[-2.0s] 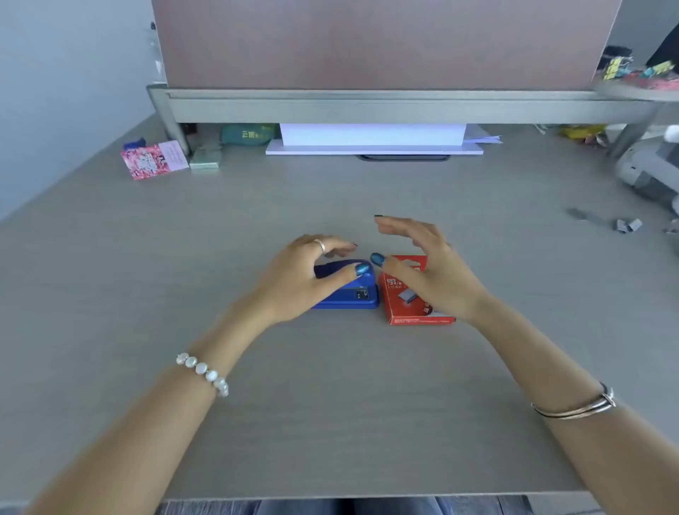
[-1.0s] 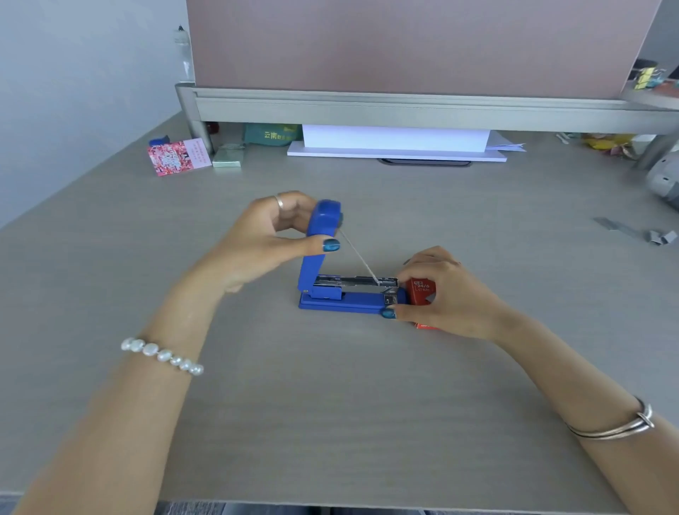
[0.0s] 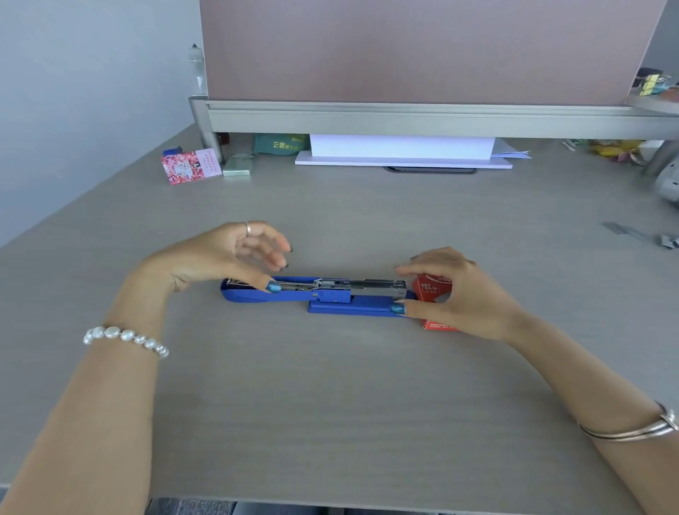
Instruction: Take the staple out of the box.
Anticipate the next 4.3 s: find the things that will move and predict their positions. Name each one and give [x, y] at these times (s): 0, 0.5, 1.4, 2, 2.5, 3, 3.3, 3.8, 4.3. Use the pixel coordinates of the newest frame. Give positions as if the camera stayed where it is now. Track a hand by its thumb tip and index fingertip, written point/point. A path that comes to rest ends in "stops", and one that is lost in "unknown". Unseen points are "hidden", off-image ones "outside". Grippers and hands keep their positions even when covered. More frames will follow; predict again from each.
blue stapler: [321, 294] [340, 301] stops
red staple box: [435, 294] [449, 297] [449, 281] [450, 286] [449, 282] [456, 279] [457, 283] [454, 284] [446, 283]
left hand: [274, 291]/[290, 256] [375, 271]/[382, 258] [438, 285]/[447, 256] [429, 265]/[441, 244] [418, 262]/[437, 272] [436, 281]/[437, 282] [434, 274]/[425, 284] [428, 268]/[414, 283] [411, 277]/[407, 279]
right hand: [396, 308]/[392, 270] [446, 336]/[429, 275] [456, 302]/[436, 279] [457, 307]/[432, 284] [457, 308]/[434, 293] [459, 305]/[439, 290] [458, 307]/[432, 279] stops

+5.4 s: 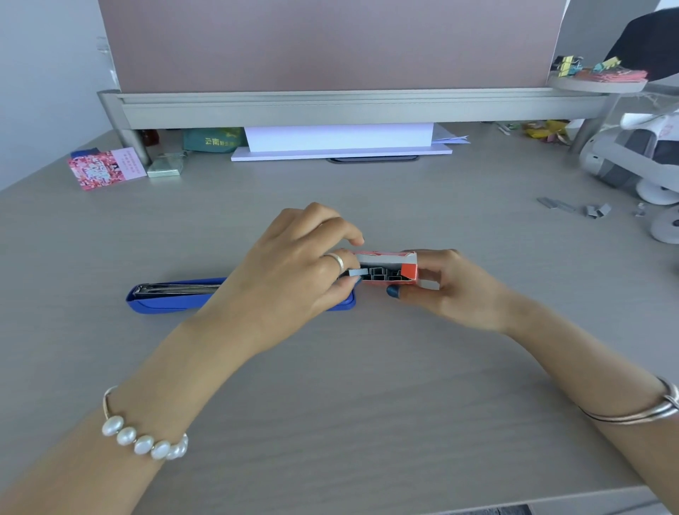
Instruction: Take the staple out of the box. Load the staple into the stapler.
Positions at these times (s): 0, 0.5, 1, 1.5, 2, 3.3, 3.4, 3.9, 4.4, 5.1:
red staple box: [386, 269] [395, 254] [403, 246] [406, 238] [393, 262] [394, 271] [395, 267] [421, 256] [418, 256] [412, 256]
strip of staples: [358, 273] [361, 269] [364, 314] [359, 317] [359, 317] [359, 317] [359, 317] [359, 317] [359, 317] [353, 313]
left hand: [352, 263]/[344, 263] [357, 262]/[361, 261] [365, 322]/[363, 316] [348, 244]/[361, 222] [377, 241]/[392, 232] [365, 253]/[408, 246] [363, 253]/[408, 241] [331, 263]/[335, 263] [309, 287]/[312, 274] [349, 328]/[347, 306]
right hand: [392, 291]/[364, 263] [405, 273]/[390, 261] [415, 266]/[404, 260] [412, 262]/[394, 244] [397, 281]/[376, 258] [395, 283]/[384, 274] [395, 281]/[381, 270] [424, 279]/[409, 248] [392, 293]/[388, 257] [373, 312]/[374, 304]

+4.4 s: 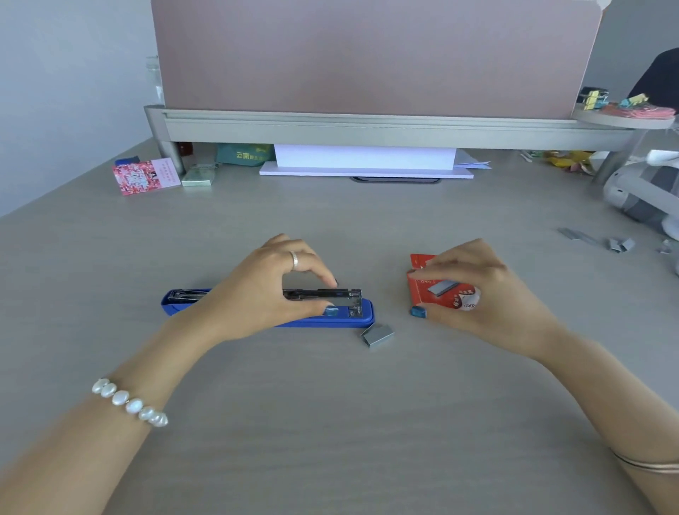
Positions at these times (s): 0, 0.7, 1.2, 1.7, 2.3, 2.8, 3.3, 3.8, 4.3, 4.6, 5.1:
strip of staples: [378, 337] [373, 332] [379, 335] [365, 340] [374, 318] [314, 277] [318, 294] stops
strip of staples: hidden [380, 325] [411, 339] [403, 339] [403, 339] [403, 336] [401, 331] [397, 311] [338, 290] stops
left hand: [333, 304]/[336, 292] [369, 346]/[368, 325] [369, 328]/[365, 338] [364, 323]/[351, 346] [375, 333]/[380, 314] [313, 285]/[321, 275] [314, 298]/[323, 288] [314, 301]/[324, 284] [312, 312]/[321, 291] [317, 310]/[330, 279] [316, 307]/[327, 286]
right hand: [413, 315]/[409, 279] [393, 332]/[394, 325] [424, 347]/[418, 334] [407, 352]/[401, 325] [381, 321]/[384, 333] [414, 348]/[405, 336] [416, 336]/[404, 331] [412, 316]/[399, 311] [356, 289]/[341, 285] [357, 295]/[341, 291] [355, 299]/[341, 295]

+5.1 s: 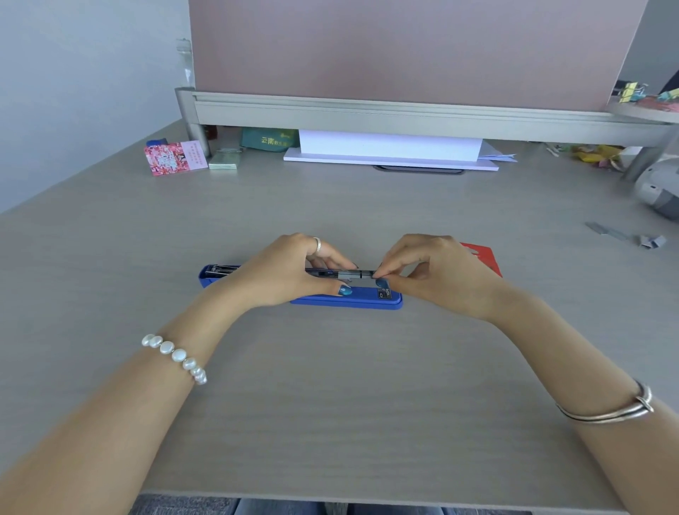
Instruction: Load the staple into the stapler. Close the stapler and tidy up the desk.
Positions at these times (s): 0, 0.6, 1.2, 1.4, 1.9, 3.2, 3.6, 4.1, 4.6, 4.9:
blue stapler: [321, 289] [312, 286] [313, 282] [323, 279] [359, 282] [362, 283] [359, 282] [353, 281] [356, 279] [360, 250]
red staple box: [482, 259] [482, 259] [482, 259] [482, 259] [482, 259] [482, 259] [482, 259] [467, 277] [462, 289] [463, 261]
left hand: [347, 287]/[358, 268] [263, 309]/[287, 268] [273, 252]/[276, 191] [331, 240]/[326, 181] [374, 272]/[389, 250] [373, 271]/[389, 254] [373, 275]/[381, 252] [363, 279]/[368, 262] [360, 284]/[371, 262] [362, 261]/[370, 238]
right hand: [386, 281]/[372, 276] [394, 311]/[384, 278] [392, 307]/[385, 285] [391, 307]/[385, 286] [391, 308]/[386, 285] [389, 306]/[387, 288] [408, 287]/[403, 243] [456, 316]/[446, 252] [446, 338]/[437, 271] [448, 325]/[430, 263]

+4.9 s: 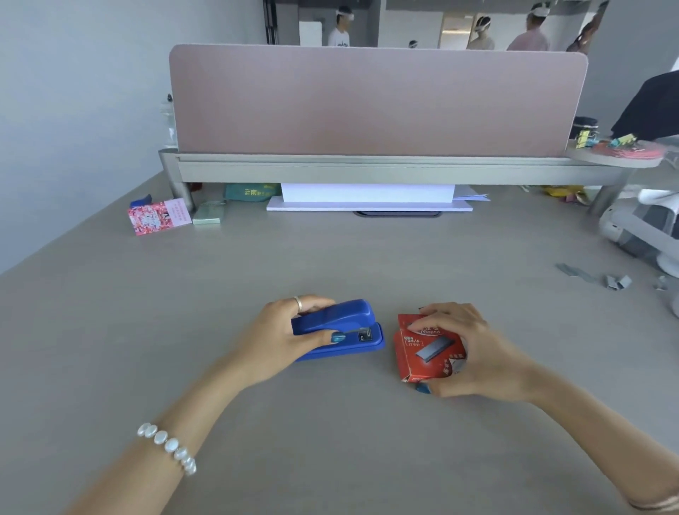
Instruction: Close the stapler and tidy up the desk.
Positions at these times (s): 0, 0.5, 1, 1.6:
blue stapler: [335, 328] [346, 233] [338, 222] [339, 223]
red staple box: [430, 347] [412, 216] [389, 206] [388, 212]
left hand: [340, 334]/[346, 309] [351, 238]/[358, 220] [342, 225]/[345, 214] [342, 227]/[343, 215]
right hand: [426, 393]/[406, 329] [400, 255]/[402, 222] [380, 242]/[383, 217] [379, 245]/[383, 219]

